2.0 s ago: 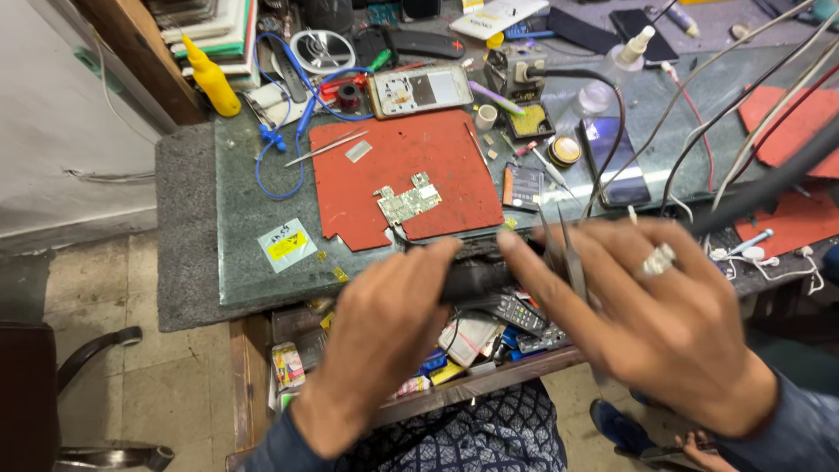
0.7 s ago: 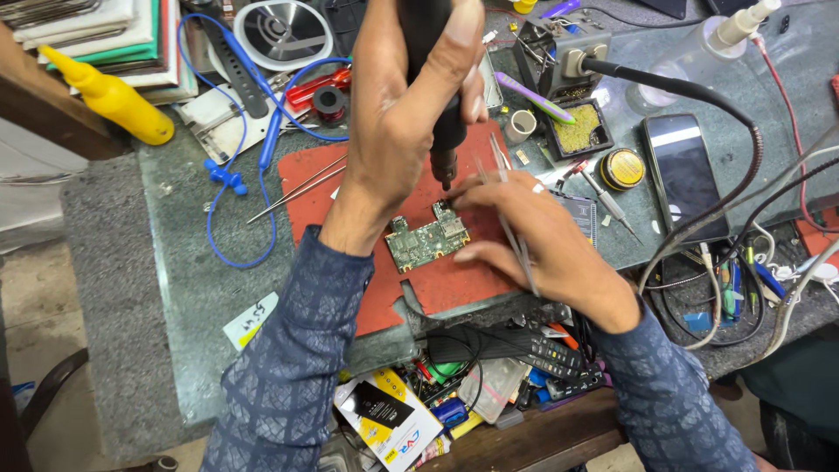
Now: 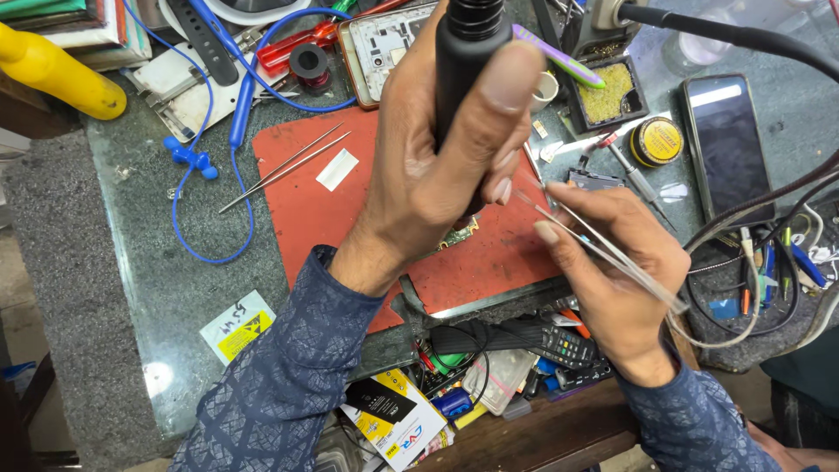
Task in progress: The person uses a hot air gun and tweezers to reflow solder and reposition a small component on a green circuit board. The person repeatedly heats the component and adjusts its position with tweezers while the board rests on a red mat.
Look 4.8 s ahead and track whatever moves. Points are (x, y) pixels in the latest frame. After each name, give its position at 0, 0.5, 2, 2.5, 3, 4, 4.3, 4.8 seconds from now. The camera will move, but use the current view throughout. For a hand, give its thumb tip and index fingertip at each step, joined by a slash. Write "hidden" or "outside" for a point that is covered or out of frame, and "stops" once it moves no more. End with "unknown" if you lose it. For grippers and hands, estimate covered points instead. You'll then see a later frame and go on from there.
black hot air gun: (465, 85) (455, 107) (408, 107) (433, 103) (548, 83) (539, 53) (537, 61) (540, 63)
long steel tweezers: (616, 258) (574, 278) (472, 269) (536, 220) (677, 265) (624, 196) (620, 199) (616, 203)
green circuit board: (458, 233) (458, 233) (423, 248) (442, 250) (450, 252) stops
left hand: (513, 77)/(511, 86) (392, 60)/(480, 122) (317, 45)/(438, 108) (376, 46)/(467, 84) outside/(581, 41) (521, 59)/(561, 49) (514, 65)/(552, 56) (512, 71)/(553, 64)
right hand: (545, 227)/(560, 190) (530, 236)/(515, 214) (392, 280)/(469, 210) (468, 286)/(498, 182) (646, 224)/(594, 192) (570, 204)/(582, 187) (566, 205)/(576, 189) (561, 209)/(574, 194)

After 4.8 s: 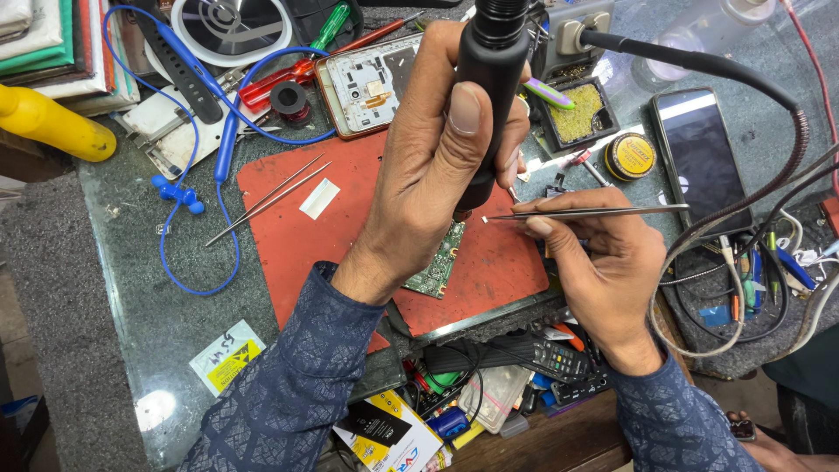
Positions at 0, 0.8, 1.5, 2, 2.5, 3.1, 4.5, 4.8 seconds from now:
black hot air gun: (492, 98) (489, 99) (490, 97) (493, 98) (488, 97) (498, 106) (510, 109) (510, 108)
long steel tweezers: (590, 212) (592, 213) (591, 208) (582, 238) (600, 221) (592, 216) (583, 226) (583, 227)
left hand: (461, 109)/(508, 96) (464, 118)/(504, 92) (465, 120)/(505, 78) (460, 119)/(507, 83) (458, 127)/(504, 64) (463, 132)/(508, 58) (478, 132)/(516, 61) (478, 136)/(515, 61)
right hand: (539, 220)/(551, 205) (538, 217)/(552, 203) (536, 214)/(550, 202) (519, 228)/(535, 213) (544, 224)/(564, 202) (541, 223)/(556, 197) (532, 229)/(542, 210) (532, 230)/(544, 212)

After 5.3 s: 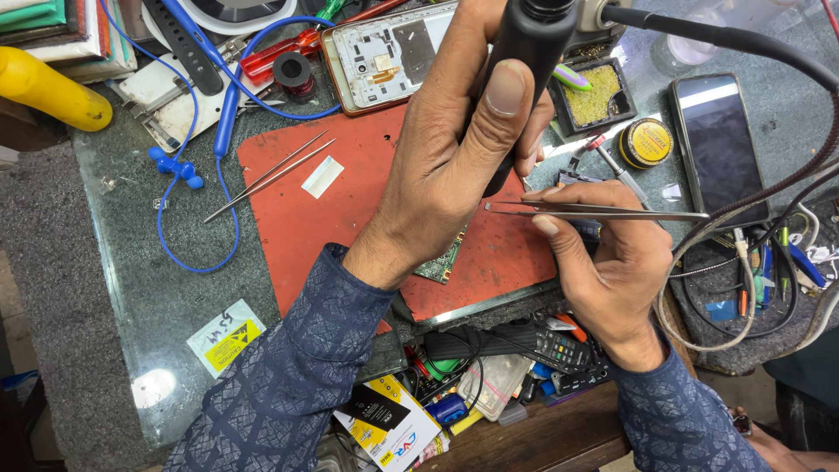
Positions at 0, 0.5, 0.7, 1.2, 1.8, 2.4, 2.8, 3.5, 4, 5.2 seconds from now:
long steel tweezers: (595, 211) (596, 212) (598, 214) (597, 231) (599, 230) (598, 227) stops
left hand: (497, 100)/(536, 31) (497, 102)/(541, 33) (501, 104)/(540, 40) (502, 105)/(544, 52) (495, 104)/(538, 52) (505, 106)/(545, 42) (500, 105)/(542, 46) (495, 107)/(538, 41) (497, 109)/(537, 36) (495, 119)/(531, 42)
right hand: (541, 215)/(551, 197) (543, 214)/(554, 197) (543, 214)/(557, 196) (540, 223)/(552, 214) (539, 223)/(554, 212) (539, 224)/(553, 210) stops

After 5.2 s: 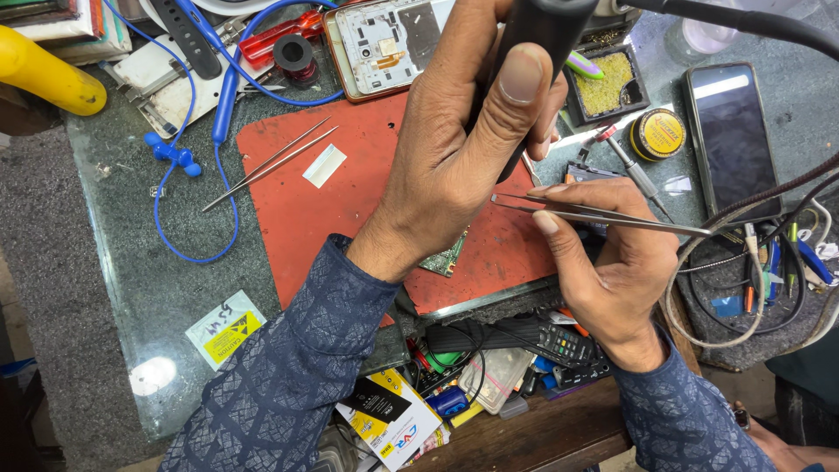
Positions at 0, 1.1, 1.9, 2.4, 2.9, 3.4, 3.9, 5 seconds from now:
long steel tweezers: (600, 216) (601, 217) (600, 218) (600, 218) (599, 217) (604, 220) (590, 225) (584, 224)
left hand: (505, 99)/(544, 17) (506, 102)/(549, 9) (502, 100)/(537, 18) (504, 103)/(534, 13) (502, 99)/(532, 10) (502, 104)/outside (508, 100)/outside (508, 104)/outside
right hand: (542, 210)/(557, 194) (544, 212)/(558, 201) (544, 211)/(559, 199) (543, 209)/(557, 200) (542, 210)/(556, 197) (545, 212)/(558, 201) (527, 219)/(538, 206) (521, 219)/(534, 202)

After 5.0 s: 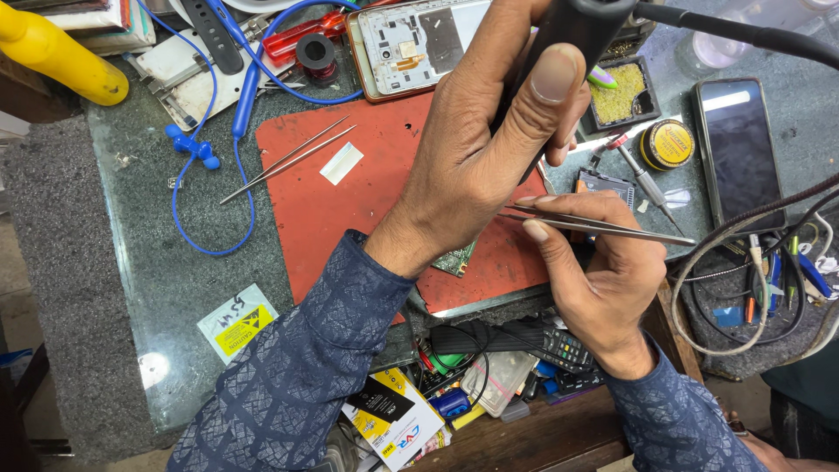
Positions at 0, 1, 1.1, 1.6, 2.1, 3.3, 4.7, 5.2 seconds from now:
black hot air gun: (568, 60) (569, 62) (569, 62) (569, 62) (569, 61) (569, 62) (570, 61) (589, 71)
long steel tweezers: (596, 227) (600, 227) (599, 226) (600, 225) (600, 225) (601, 226) (611, 227) (617, 227)
left hand: (538, 104)/outside (538, 103)/(547, 1) (539, 100)/outside (537, 102)/(551, 2) (538, 101)/(554, 3) (548, 94)/(552, 3) (540, 103)/(565, 21) (555, 114)/(594, 47)
right hand: (535, 220)/(548, 204) (539, 219)/(549, 204) (540, 218)/(550, 204) (539, 218)/(548, 205) (539, 217)/(549, 203) (540, 219)/(551, 207) (547, 220)/(563, 208) (551, 224)/(564, 214)

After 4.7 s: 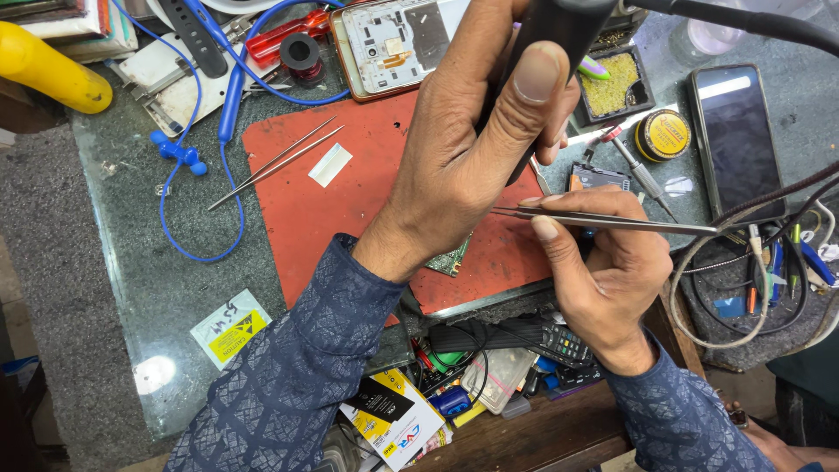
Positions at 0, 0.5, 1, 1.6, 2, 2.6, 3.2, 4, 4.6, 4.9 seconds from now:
black hot air gun: (551, 55) (570, 65) (594, 70) (606, 74) (597, 67) (600, 67) (598, 68) (591, 64) (594, 65) (585, 64)
long steel tweezers: (603, 222) (609, 222) (614, 221) stops
left hand: (519, 100)/(546, 13) (534, 111)/(576, 39) (574, 121)/(599, 31) (564, 140)/(599, 55) (565, 125)/(594, 20) (564, 122)/(593, 40) (561, 128)/(598, 23) (556, 123)/(585, 48) stops

